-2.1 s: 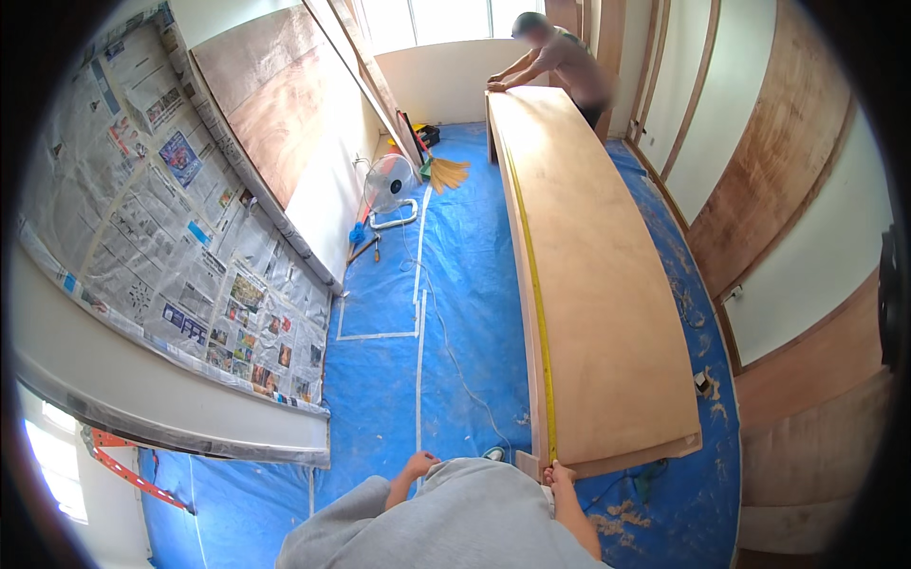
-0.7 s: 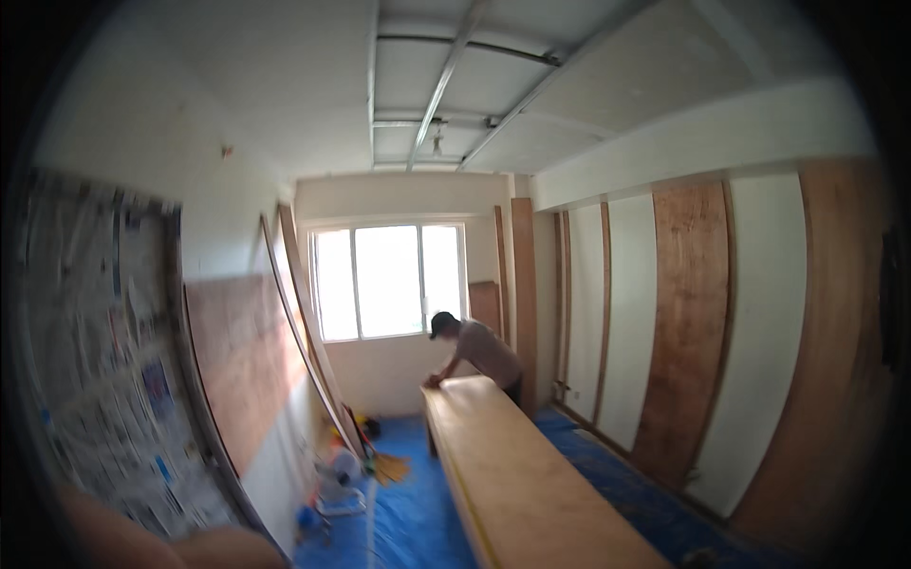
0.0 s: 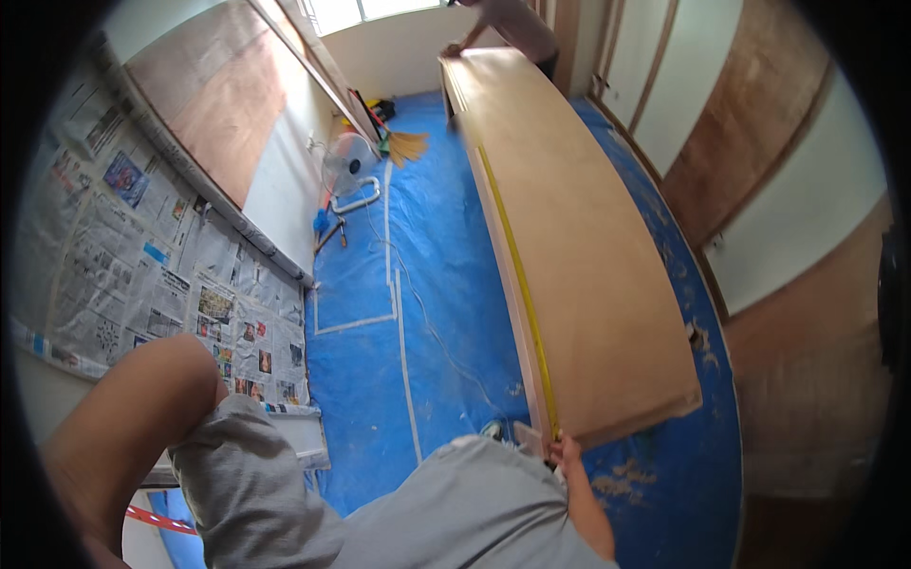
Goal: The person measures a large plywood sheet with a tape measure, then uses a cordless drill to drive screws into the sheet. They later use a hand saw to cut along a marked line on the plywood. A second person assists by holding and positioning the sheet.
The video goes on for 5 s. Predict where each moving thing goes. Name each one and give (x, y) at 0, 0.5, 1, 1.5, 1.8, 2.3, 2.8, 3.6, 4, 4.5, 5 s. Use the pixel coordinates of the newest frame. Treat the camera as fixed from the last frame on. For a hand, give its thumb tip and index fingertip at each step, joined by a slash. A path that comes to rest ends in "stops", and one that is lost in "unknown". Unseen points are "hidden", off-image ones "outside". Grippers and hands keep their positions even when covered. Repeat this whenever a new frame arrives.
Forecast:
yellow tape measure: (520, 270) (518, 262) (512, 238) (512, 240) (513, 241) (513, 243) (513, 242) (562, 237) (603, 174) hidden hidden
right hand: (563, 431)/(558, 437) (562, 431)/(560, 439) (568, 429)/(563, 441) (547, 436)/(547, 442) (547, 437)/(546, 443) (542, 444)/(547, 446) (536, 449)/(560, 444) (555, 438)/(552, 442) (572, 440)/(570, 442) (569, 455)/(567, 457) (567, 457)/(566, 458)

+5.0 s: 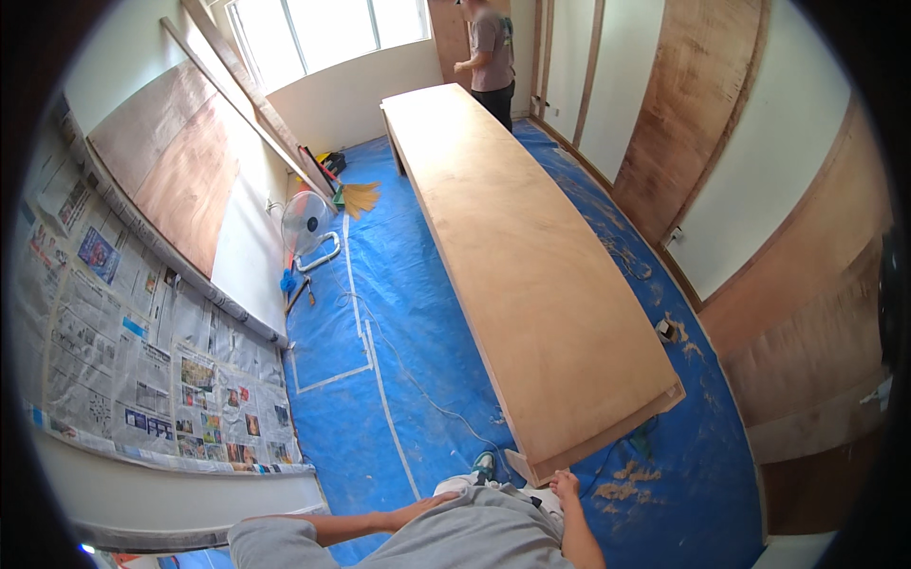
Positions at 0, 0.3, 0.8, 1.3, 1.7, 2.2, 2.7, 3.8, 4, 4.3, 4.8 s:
orange cordless drill: hidden hidden hidden (505, 500) (505, 500) (505, 500) (495, 502) (524, 550) stops
left hand: (445, 529)/(459, 493) (447, 531)/(461, 497) (450, 529)/(463, 497) (432, 472)/(445, 443) (458, 509)/(459, 482) (508, 538)/(508, 525) (490, 504)/(496, 493) (509, 514)/(512, 509) (511, 513)/(509, 506) (501, 503)/(502, 495) (490, 508)/(486, 510)
right hand: (556, 471)/(556, 472) (555, 475)/(556, 475) (556, 476)/(557, 478) (578, 536)/(583, 538) outside (549, 556)/(553, 553) (490, 556)/(492, 555) (517, 554)/(520, 552) stops

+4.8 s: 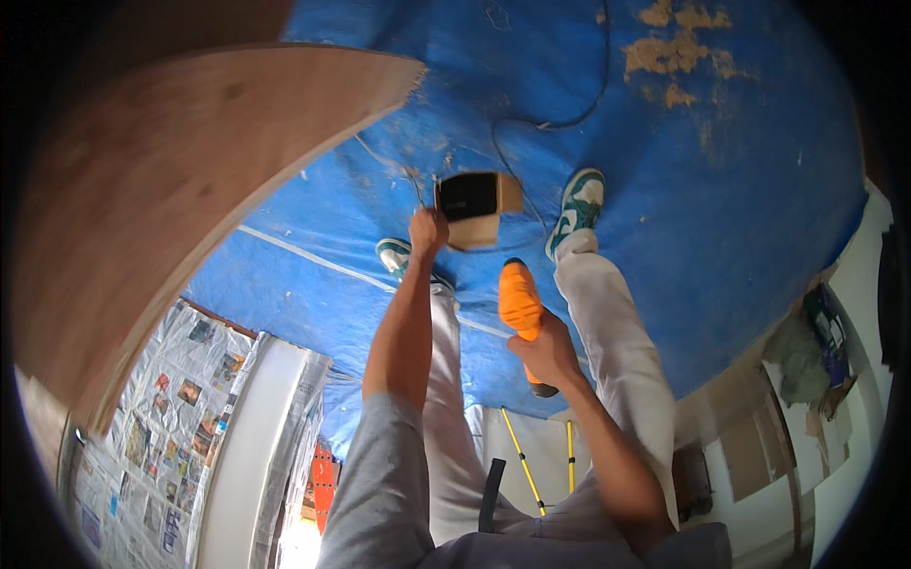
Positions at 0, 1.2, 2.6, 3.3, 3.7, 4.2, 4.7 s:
orange cordless drill: (522, 310) outside hidden hidden hidden hidden hidden
open cardboard box of screws: (473, 203) outside hidden hidden (39, 229) hidden hidden
left hand: (437, 209)/(437, 215) (189, 552)/(178, 535) unknown
right hand: (512, 341)/(521, 319) outside unknown

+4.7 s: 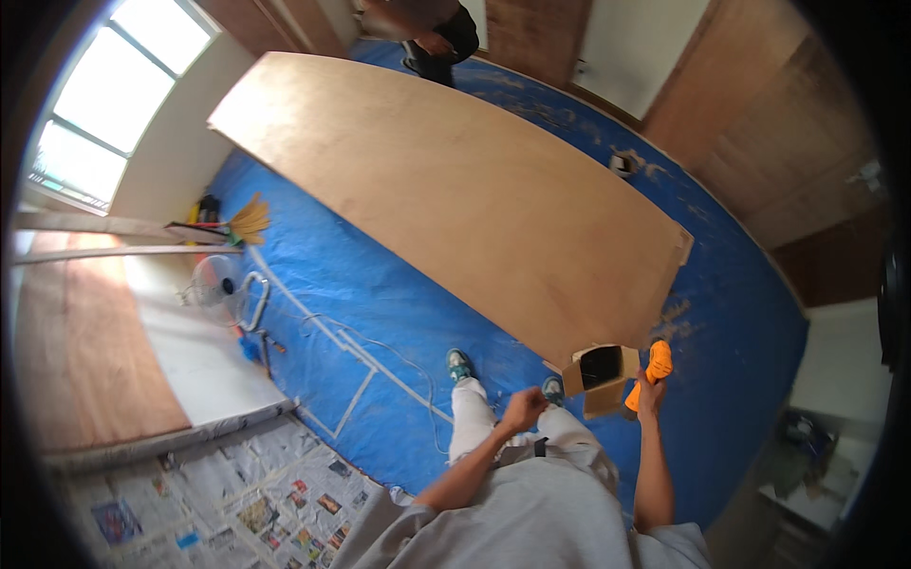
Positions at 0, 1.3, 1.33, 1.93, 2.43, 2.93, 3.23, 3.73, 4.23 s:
orange cordless drill: (656, 366) (577, 414) (578, 413) (585, 402) (540, 376) (521, 390) (508, 389) (514, 406) (517, 417)
black screws: hidden hidden hidden (523, 321) (543, 274) (525, 277) (518, 281) (542, 291) (545, 288)
left hand: (544, 403)/(542, 401) (500, 335)/(501, 338) (501, 338)/(499, 341) (517, 313)/(523, 317) (543, 258)/(550, 278) (519, 267)/(523, 283) (514, 269)/(516, 287) (541, 293)/(538, 310) (547, 296)/(548, 317)
right hand: (639, 368)/(646, 366) (544, 425)/(552, 404) (547, 426)/(555, 401) (559, 417)/(563, 392) (527, 403)/(545, 369) (516, 409)/(533, 379) (507, 404)/(526, 382) (519, 413)/(533, 398) (525, 413)/(538, 402)

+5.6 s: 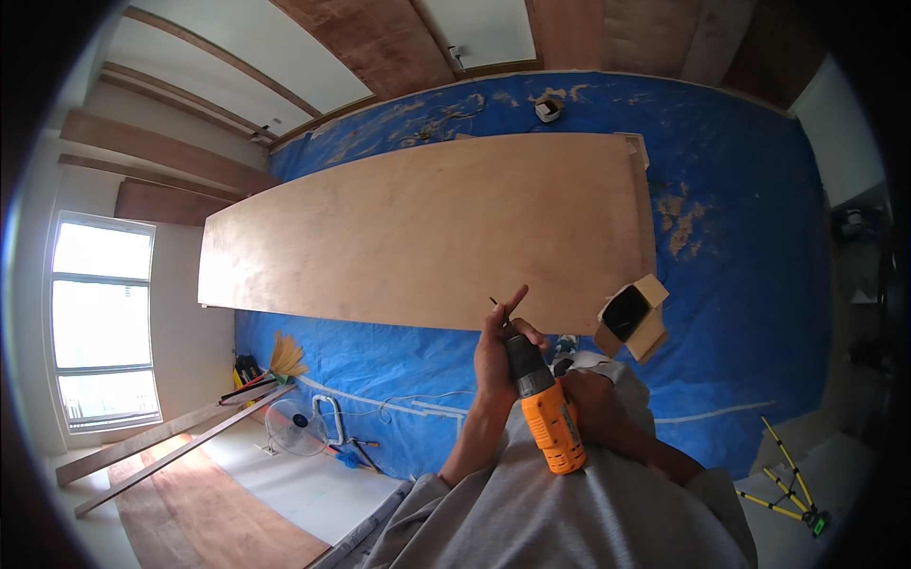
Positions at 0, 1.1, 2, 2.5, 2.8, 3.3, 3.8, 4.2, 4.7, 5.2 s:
orange cordless drill: (547, 417) (547, 418) (547, 421) (547, 419) (548, 417) (548, 417) (534, 416) (532, 389) (523, 365) (520, 362)
black screws: (497, 304) (480, 303) (486, 306) (488, 309) (494, 313) (495, 314) (501, 304) (506, 296) (535, 296) hidden
left hand: (494, 307)/(526, 305) (475, 303)/(499, 301) (481, 306)/(505, 303) (483, 309)/(510, 301) (487, 313)/(518, 304) (488, 315)/(519, 306) (475, 316)/(504, 323) (503, 291)/(517, 307) (536, 290)/(546, 300) (541, 296)/(543, 303)
right hand: (551, 405)/(558, 389) (550, 408)/(554, 390) (554, 410)/(558, 395) (550, 407)/(555, 389) (550, 406)/(554, 386) (550, 409)/(556, 388) (546, 412)/(544, 386) (538, 397)/(544, 364) (530, 378)/(542, 365) (527, 372)/(535, 364)

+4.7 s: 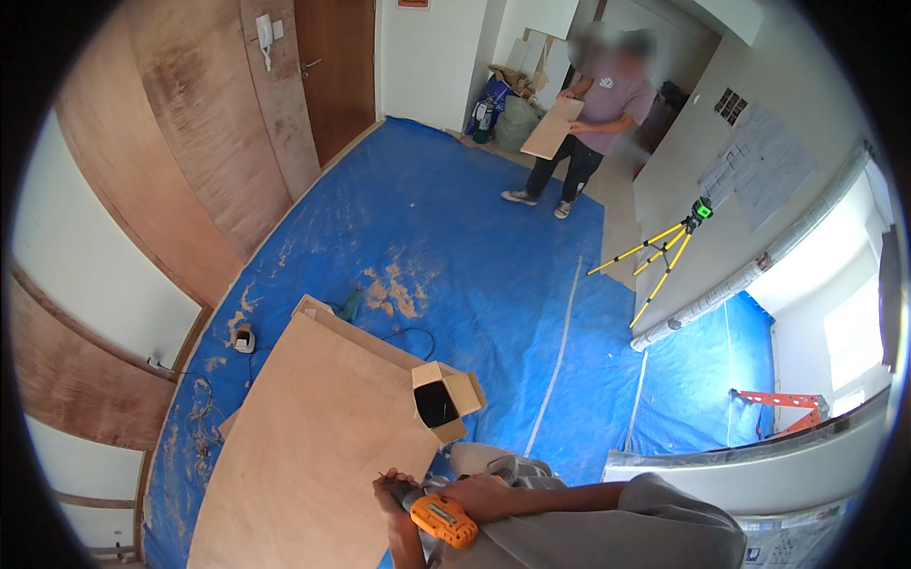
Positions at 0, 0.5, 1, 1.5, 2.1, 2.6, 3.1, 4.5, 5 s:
orange cordless drill: (437, 516) (434, 517) (421, 528) (417, 526) (419, 523) (423, 522) (430, 527) outside outside
left hand: (379, 475)/(392, 471) (387, 471)/(394, 473) (379, 491)/(384, 494) (382, 485)/(388, 487) (385, 485)/(389, 486) (386, 481)/(392, 482) (390, 488)/(396, 487) outside outside
right hand: (451, 515)/(444, 500) (444, 515)/(442, 505) (431, 524)/(424, 514) (425, 526)/(422, 512) (426, 523)/(425, 512) (430, 525)/(427, 510) (437, 532)/(427, 516) outside outside

